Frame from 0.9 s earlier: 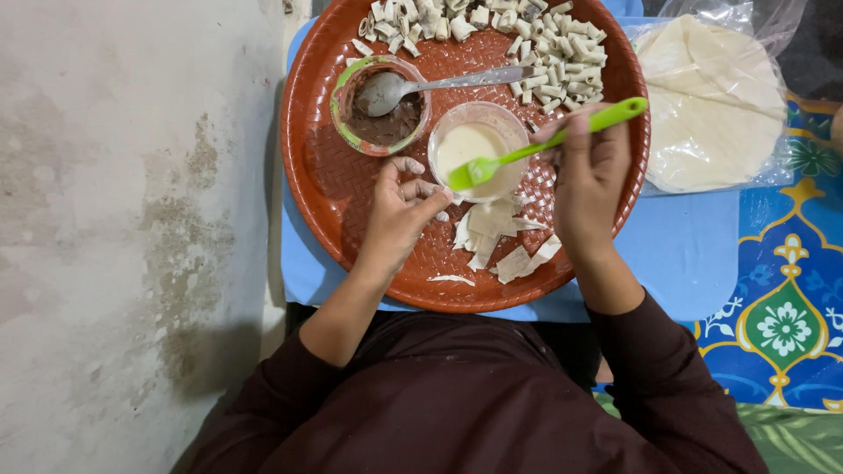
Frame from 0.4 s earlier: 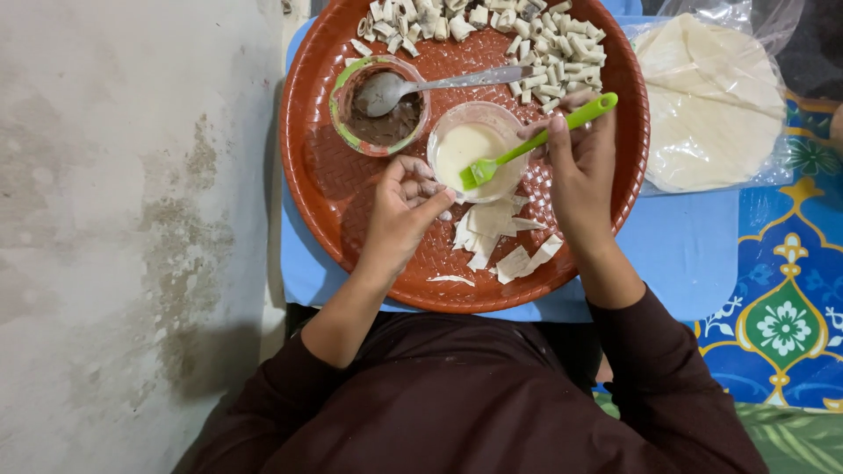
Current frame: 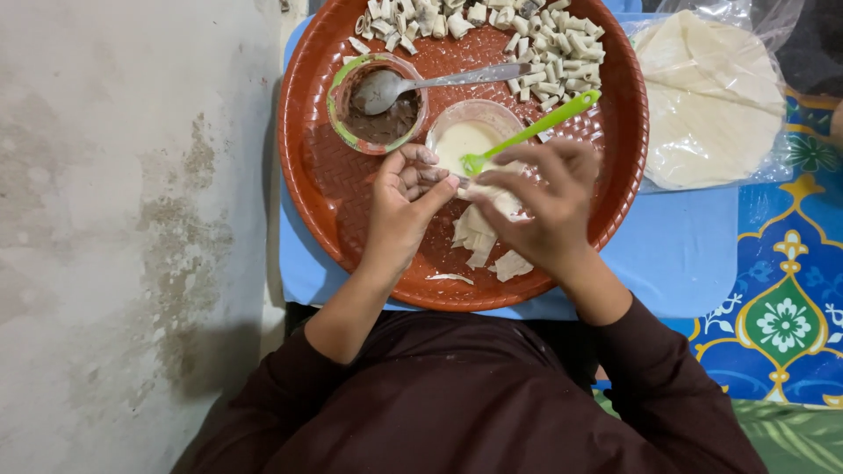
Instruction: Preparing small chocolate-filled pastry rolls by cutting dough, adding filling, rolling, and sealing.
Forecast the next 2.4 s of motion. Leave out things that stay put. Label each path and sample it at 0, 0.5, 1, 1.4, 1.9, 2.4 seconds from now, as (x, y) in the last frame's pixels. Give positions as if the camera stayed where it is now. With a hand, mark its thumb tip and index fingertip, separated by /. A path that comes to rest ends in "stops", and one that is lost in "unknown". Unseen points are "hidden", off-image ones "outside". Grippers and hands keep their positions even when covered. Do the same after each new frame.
left hand: (454, 179)/(431, 159) (452, 179)/(438, 161) (446, 179)/(439, 163) (452, 183)/(446, 165) (447, 181)/(441, 163) (454, 183)/(448, 166)
right hand: (475, 179)/(489, 168) (476, 176)/(474, 180) (482, 174)/(481, 188) (486, 173)/(487, 179) (482, 171)/(482, 178) (470, 183)/(481, 183)

